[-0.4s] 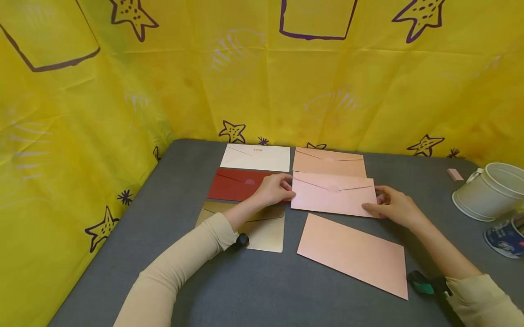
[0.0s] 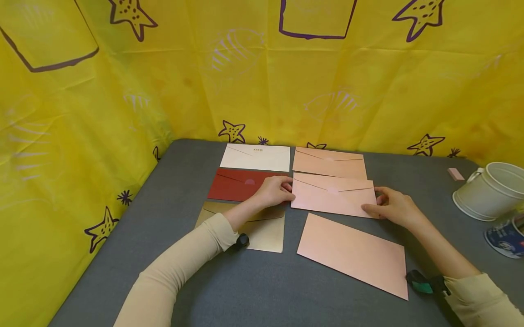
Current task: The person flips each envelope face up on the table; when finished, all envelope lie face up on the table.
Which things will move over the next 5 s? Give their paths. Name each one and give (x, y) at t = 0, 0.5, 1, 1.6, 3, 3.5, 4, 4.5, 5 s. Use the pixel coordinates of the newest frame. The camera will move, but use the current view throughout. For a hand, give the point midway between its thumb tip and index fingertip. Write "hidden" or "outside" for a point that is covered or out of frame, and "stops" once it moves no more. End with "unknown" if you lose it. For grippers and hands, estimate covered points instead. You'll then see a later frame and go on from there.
pink envelope: (354, 253) (354, 253) (354, 253) (354, 253) (351, 249) (349, 238) (344, 230) (336, 234) (338, 238)
left hand: (292, 190) (293, 191) (294, 197) (309, 206) (315, 249) (313, 236) (304, 211) (295, 210) (293, 213)
right hand: (368, 199) (366, 199) (365, 196) (357, 188) (356, 256) (365, 250) (381, 228) (375, 224) (372, 225)

